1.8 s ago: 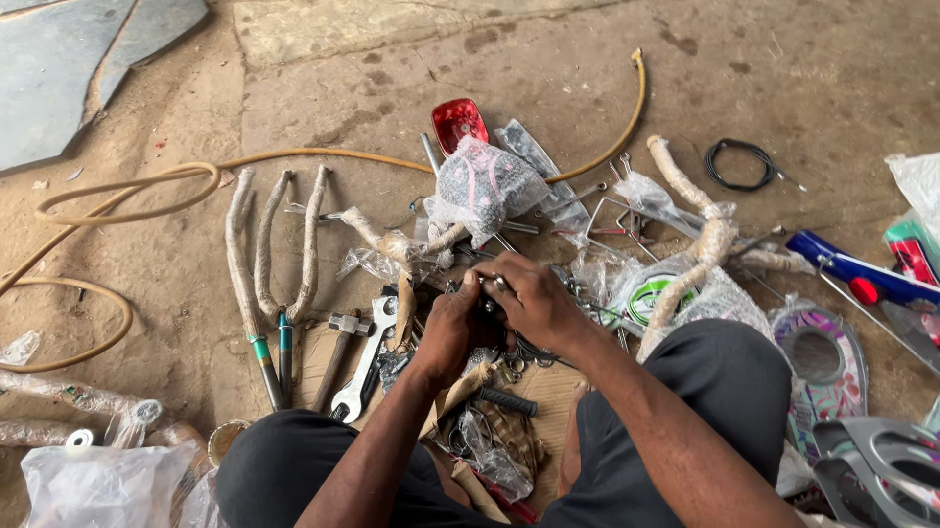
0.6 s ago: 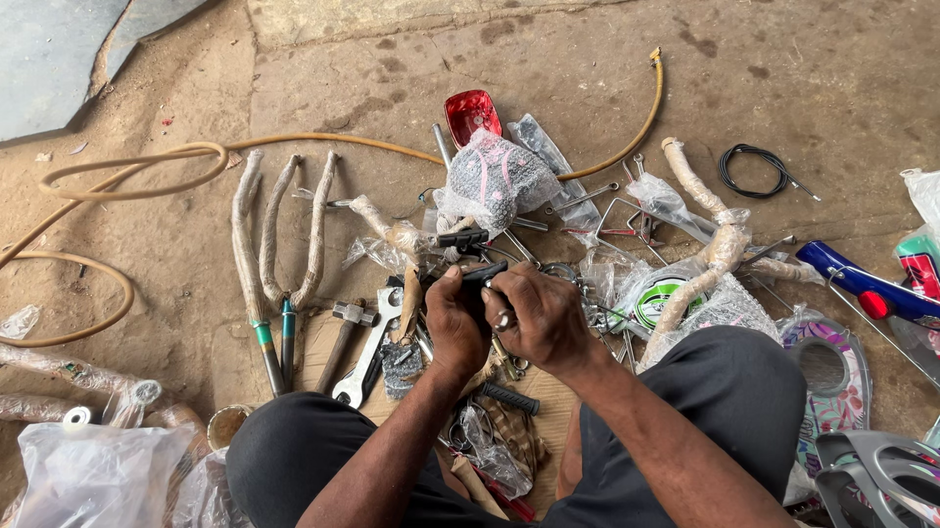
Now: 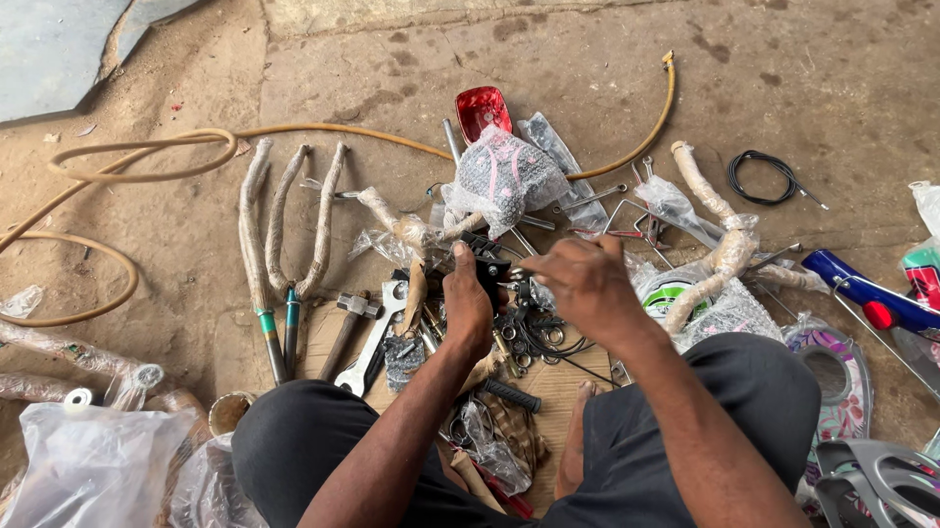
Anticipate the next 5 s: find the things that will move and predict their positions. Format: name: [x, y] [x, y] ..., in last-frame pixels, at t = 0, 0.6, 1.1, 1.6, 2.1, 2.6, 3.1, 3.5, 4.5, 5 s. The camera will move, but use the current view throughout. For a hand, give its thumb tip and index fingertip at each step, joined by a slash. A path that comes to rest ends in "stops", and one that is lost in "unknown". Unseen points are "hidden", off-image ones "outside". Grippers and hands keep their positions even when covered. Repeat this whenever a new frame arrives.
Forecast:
black bicycle brake caliper: [489, 274] [494, 273] [503, 270] [493, 253] [488, 267] [504, 279] [518, 289] [517, 282] [532, 291] [534, 287]
small silver spanner: [526, 273] [524, 277] [528, 278] [559, 252] [519, 266] [531, 263] [529, 280] [550, 261] [546, 247] [561, 238]
left hand: [455, 247]/[499, 270] [470, 254]/[494, 292] [483, 251]/[503, 293] [466, 251]/[496, 251] [461, 251]/[506, 262] [474, 249]/[524, 273] [519, 271]/[524, 280] [524, 303]/[506, 264] [532, 311]/[528, 265] [544, 315]/[528, 269]
right hand: [542, 278]/[527, 269] [521, 288]/[532, 292] [539, 286]/[538, 278] [532, 288]/[543, 282] [511, 271]/[522, 266] [530, 279]/[523, 262] [532, 285]/[541, 264] [537, 289]/[537, 263] [546, 266]/[529, 262] [556, 258]/[546, 246]

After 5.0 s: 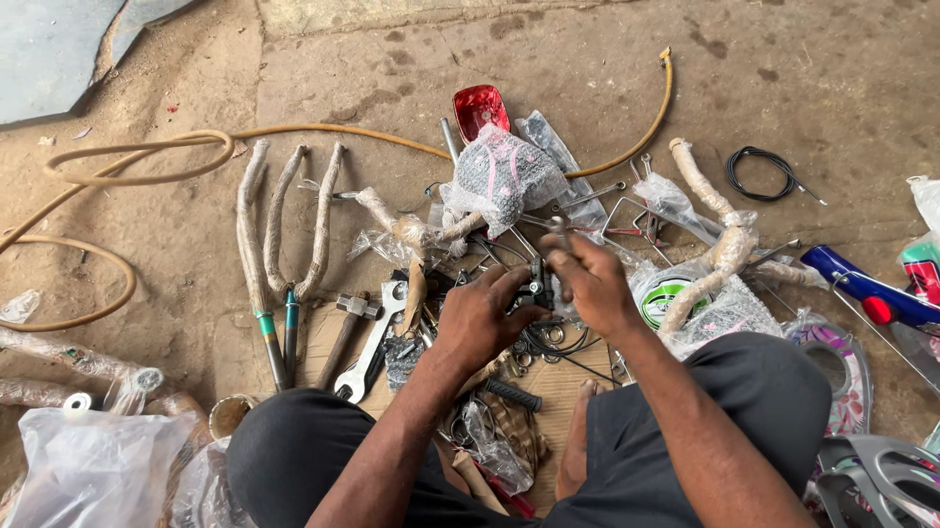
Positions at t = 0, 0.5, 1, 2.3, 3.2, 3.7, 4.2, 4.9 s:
black bicycle brake caliper: [535, 287] [522, 276] [518, 268] [533, 275] [540, 275] [546, 275] [541, 273] [488, 258]
small silver spanner: [561, 238] [535, 274] [531, 266] [549, 257] [560, 260] [571, 281] [540, 300] [571, 273]
left hand: [545, 315]/[529, 270] [530, 294]/[512, 256] [527, 290]/[513, 254] [539, 309]/[532, 270] [543, 308]/[539, 271] [551, 311]/[546, 275] [523, 294]/[533, 259] [515, 266]/[496, 266]
right hand: [557, 258]/[546, 246] [525, 282]/[525, 270] [524, 281]/[528, 256] [551, 272]/[551, 256] [561, 271]/[566, 256] [584, 278]/[588, 265] [535, 358]/[517, 333] [586, 231]/[591, 230]

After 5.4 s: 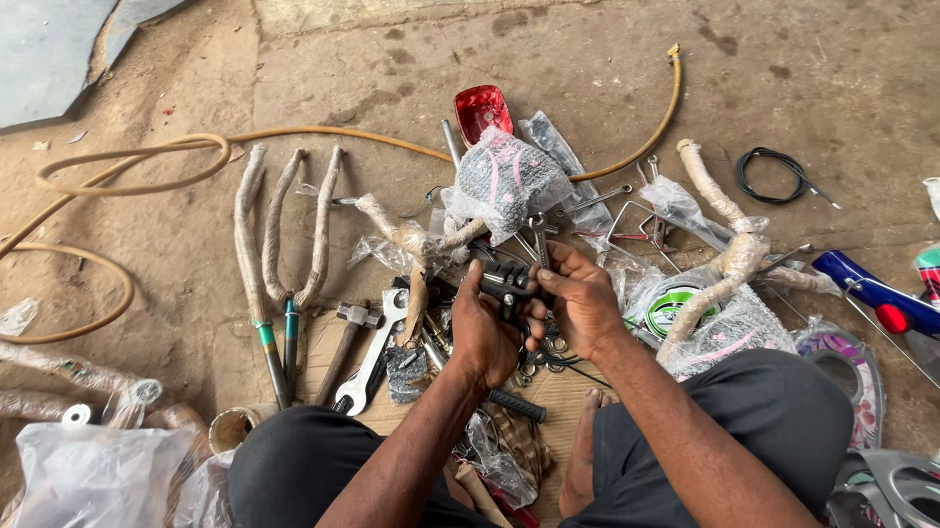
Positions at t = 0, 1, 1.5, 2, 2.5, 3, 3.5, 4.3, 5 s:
black bicycle brake caliper: [502, 280] [503, 299] [507, 288] [498, 292] [514, 289] [505, 296] [491, 267] [534, 254] [527, 287]
small silver spanner: [542, 246] [528, 306] [522, 292] [510, 291] [525, 291] [519, 295] [507, 279] [554, 266] hidden
left hand: [466, 261]/[533, 285] [476, 275]/[498, 304] [479, 255]/[505, 291] [482, 260]/[493, 287] [501, 258]/[504, 301] [493, 268]/[495, 307] [483, 244]/[487, 275] [539, 259]/[536, 232] [517, 276]/[518, 267]
right hand: [542, 274]/[533, 260] [523, 309]/[528, 307] [533, 296]/[542, 290] [517, 297]/[524, 291] [532, 297]/[541, 294] [518, 296]/[532, 295] [512, 284]/[512, 279] [556, 278]/[550, 270] [513, 301]/[521, 279]

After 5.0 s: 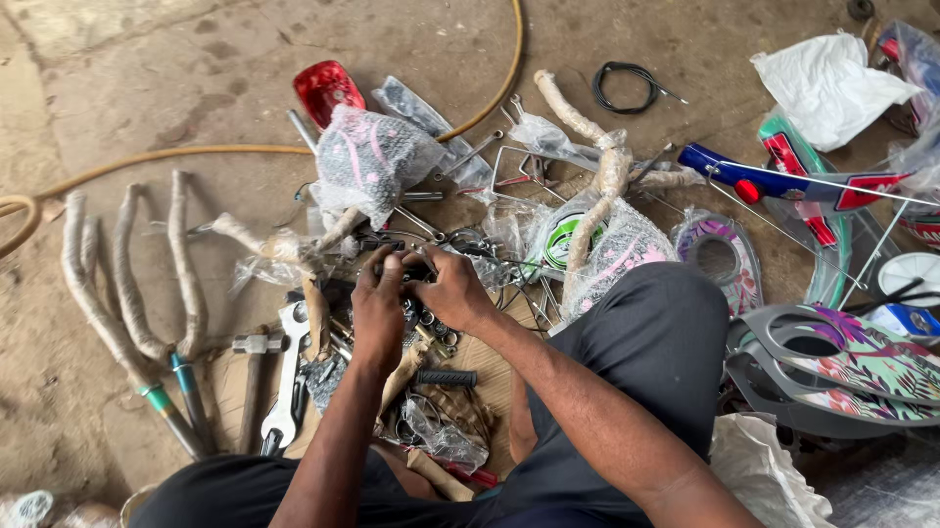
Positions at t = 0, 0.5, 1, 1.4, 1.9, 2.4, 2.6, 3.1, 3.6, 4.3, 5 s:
black bicycle brake caliper: [410, 268] [562, 169] [554, 173] stops
black bicycle brake caliper: hidden hidden hidden hidden hidden hidden [385, 292] [350, 296] [383, 265] [350, 297] [331, 263]
small silver spanner: hidden hidden hidden hidden hidden hidden hidden hidden [387, 247] [368, 314] [377, 320]
left hand: [392, 261]/[395, 250] [376, 254]/[375, 253] [337, 240]/[340, 239] [290, 250]/[299, 247] [311, 249]/[318, 252] [340, 268]/[341, 270] [312, 261]/[316, 263] [263, 281]/[269, 280] [339, 250]/[372, 252] [305, 261]/[338, 256] [307, 267]/[325, 240]
right hand: [399, 287]/[402, 261] [544, 191]/[556, 180] [396, 330]/[407, 320] [386, 330]/[402, 320] [388, 294]/[409, 278] [369, 264]/[385, 273] [367, 278]/[392, 271] [366, 271]/[387, 273] [397, 255]/[403, 257] [395, 309]/[378, 316] [389, 327]/[385, 334]

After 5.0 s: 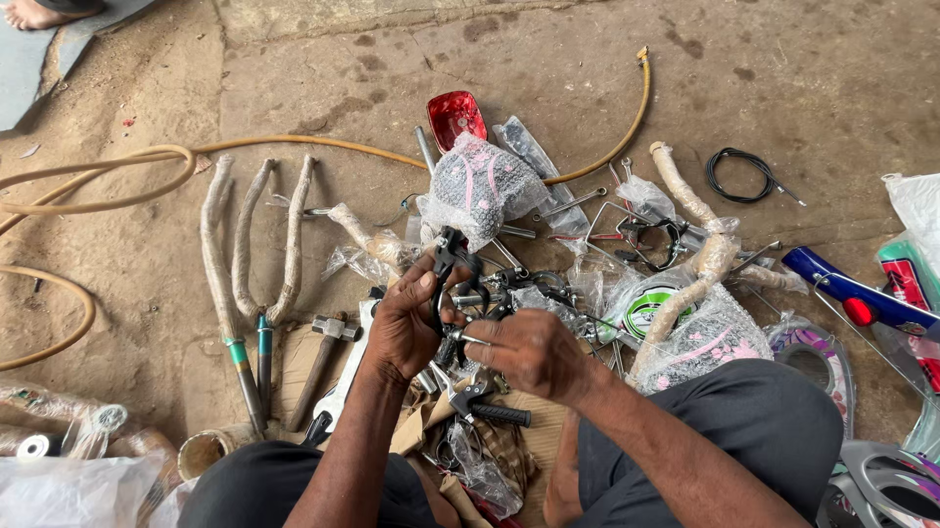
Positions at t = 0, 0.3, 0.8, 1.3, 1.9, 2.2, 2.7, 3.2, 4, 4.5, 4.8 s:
black bicycle brake caliper: [448, 276] [440, 290] [469, 297] [474, 313] [485, 338] [474, 322] [481, 318] [492, 330] [456, 310] [480, 299] [475, 306]
small silver spanner: [472, 339] [512, 317] [498, 291] [500, 319] [603, 291] [506, 322] [521, 302] [523, 286] [472, 301] [493, 288] [511, 280]
left hand: [431, 274]/[445, 253] [486, 303]/[467, 284] [510, 336]/[496, 310] [512, 364]/[505, 322] [497, 375]/[491, 341] [489, 339]/[478, 316] [483, 341]/[479, 312] [517, 374]/[502, 300] [462, 328]/[455, 275] [479, 305]/[470, 299] [455, 289]/[454, 278]
right hand: [481, 348]/[476, 354] [522, 351]/[520, 327] [510, 307]/[503, 295] [504, 331]/[509, 329] [627, 321]/[622, 314] [499, 330]/[515, 340] [496, 337]/[505, 329] [513, 303]/[512, 299] [489, 301]/[473, 298] [483, 326]/[476, 289] [496, 307]/[486, 299]

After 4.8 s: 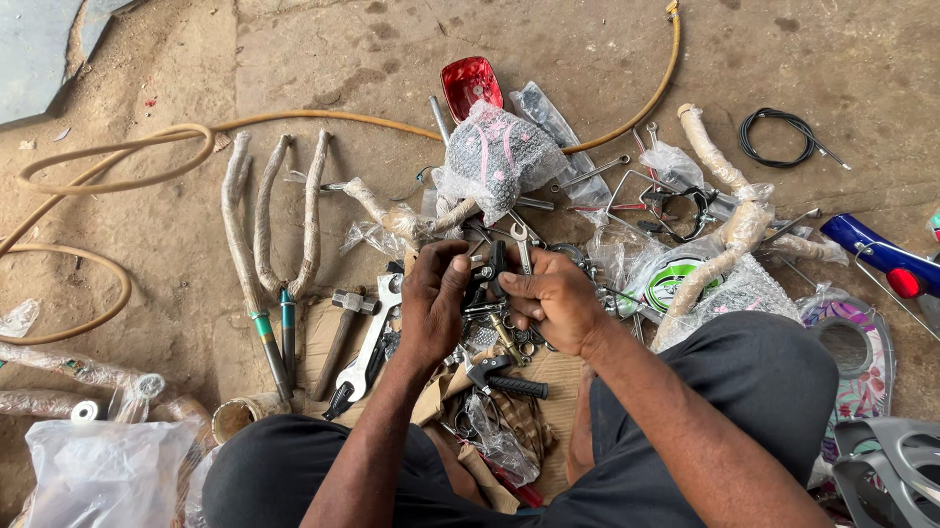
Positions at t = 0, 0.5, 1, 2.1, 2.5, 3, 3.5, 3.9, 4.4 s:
black bicycle brake caliper: [486, 276] [478, 317] [469, 290] [485, 281] [471, 278] [481, 277] [488, 278] [481, 281] [493, 280]
small silver spanner: [523, 249] [495, 304] [493, 309] [497, 273] [490, 299] [498, 275] [499, 279] [512, 276] [496, 287]
left hand: [465, 259]/[466, 248] [470, 266]/[501, 316] [438, 264]/[494, 273] [453, 252]/[501, 258] [438, 247]/[488, 248] [456, 243]/[506, 254] [466, 245]/[507, 272] [454, 244]/[499, 257] [465, 240]/[512, 273]
right hand: [508, 276]/[498, 269] [490, 332]/[481, 317] [493, 321]/[485, 297] [511, 263]/[515, 264] [502, 321]/[498, 336] [517, 271]/[517, 267] [513, 264]/[519, 261] [511, 280]/[517, 276] [511, 290]/[534, 281]

